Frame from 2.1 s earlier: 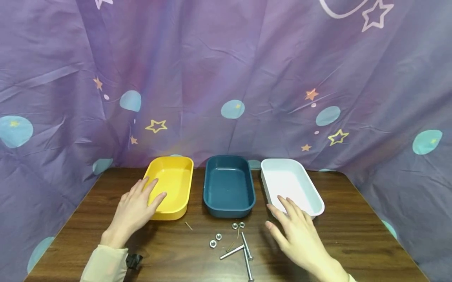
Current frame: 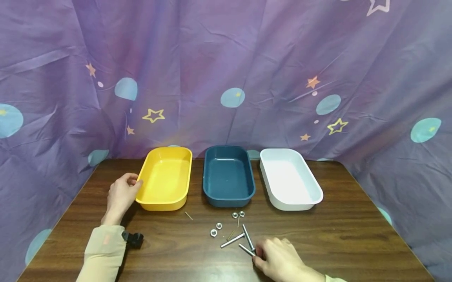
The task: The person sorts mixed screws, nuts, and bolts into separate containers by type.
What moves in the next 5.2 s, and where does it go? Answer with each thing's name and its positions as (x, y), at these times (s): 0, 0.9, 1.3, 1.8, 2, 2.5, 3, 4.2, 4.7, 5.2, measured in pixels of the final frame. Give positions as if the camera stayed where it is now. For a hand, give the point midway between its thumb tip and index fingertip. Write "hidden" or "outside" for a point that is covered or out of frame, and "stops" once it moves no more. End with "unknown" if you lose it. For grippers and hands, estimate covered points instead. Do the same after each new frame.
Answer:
long silver bolt: (247, 251) (230, 232) (205, 215) (180, 193) (171, 182) (162, 175) (156, 184) (164, 186) stops
right hand: (263, 257) (245, 234) (220, 215) (196, 193) (187, 183) (176, 175) (171, 184) (173, 174) (188, 180) (226, 198)

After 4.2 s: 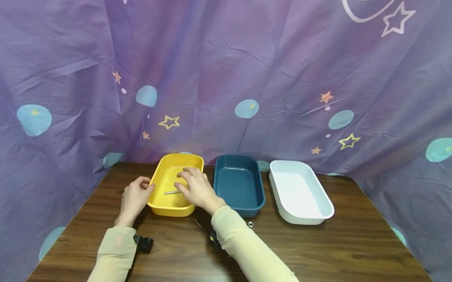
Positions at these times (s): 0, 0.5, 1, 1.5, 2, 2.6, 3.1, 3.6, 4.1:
long silver bolt: (259, 252) (259, 252) (259, 252) (259, 252) (257, 248) (259, 247) (256, 237) (244, 216) (223, 202)
right hand: (185, 179) (201, 186) (237, 206) (259, 232) (262, 248) (271, 249) (269, 238) (256, 219) (234, 206)

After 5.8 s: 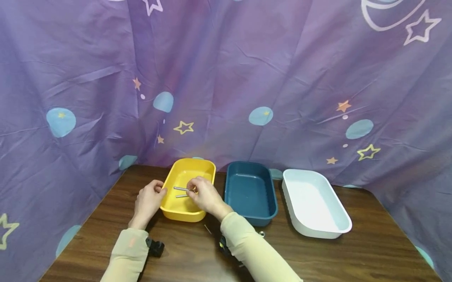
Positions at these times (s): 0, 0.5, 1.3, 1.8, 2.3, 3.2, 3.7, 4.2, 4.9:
long silver bolt: (182, 189) (181, 191) (176, 202) (172, 210) stops
long silver bolt: (253, 262) (253, 262) (253, 262) (253, 262) (253, 262) (253, 262) (254, 266) (256, 267) (260, 252)
right hand: (196, 190) (195, 188) (198, 197) (231, 203) (250, 217) (267, 249) (271, 261) (275, 263) (269, 246)

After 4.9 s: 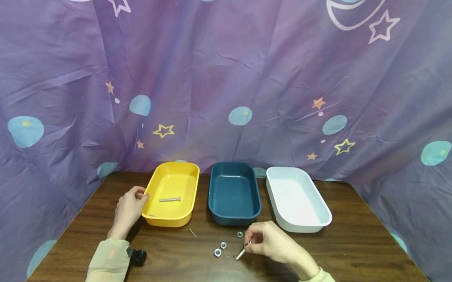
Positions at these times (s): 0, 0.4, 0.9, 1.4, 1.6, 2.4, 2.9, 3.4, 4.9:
long silver bolt: (243, 251) (239, 236) (211, 213) (180, 202) (172, 195) (168, 182) (167, 191) (177, 181) (177, 181)
right hand: (252, 245) (247, 230) (225, 208) (196, 200) (186, 195) (179, 184) (177, 183) (174, 184) (241, 209)

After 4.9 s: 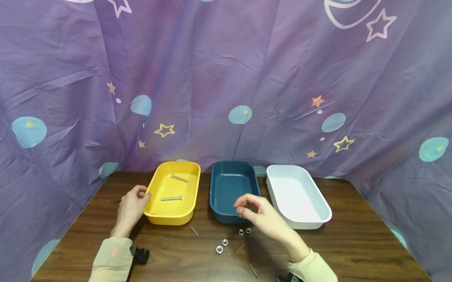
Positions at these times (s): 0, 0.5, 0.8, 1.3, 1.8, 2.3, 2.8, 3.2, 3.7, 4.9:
thin brass screw: (253, 269) (253, 269) (253, 269) (253, 269) (253, 261) (252, 255) (248, 226) (237, 198) (240, 175) (235, 190)
right hand: (242, 207) (259, 221) (257, 238) (259, 266) (264, 266) (263, 256) (258, 227) (247, 200) (247, 180) (242, 185)

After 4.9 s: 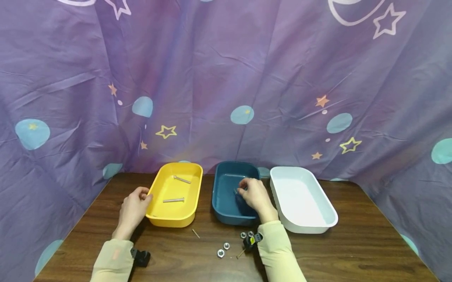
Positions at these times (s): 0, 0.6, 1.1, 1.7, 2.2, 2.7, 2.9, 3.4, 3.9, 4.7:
thin brass screw: (240, 254) (240, 254) (240, 254) (240, 254) (240, 254) (240, 252) (239, 251) (238, 249) (236, 241) (235, 192)
right hand: (245, 187) (246, 184) (250, 188) (256, 211) (253, 238) (251, 250) (251, 250) (250, 248) (249, 240) (244, 195)

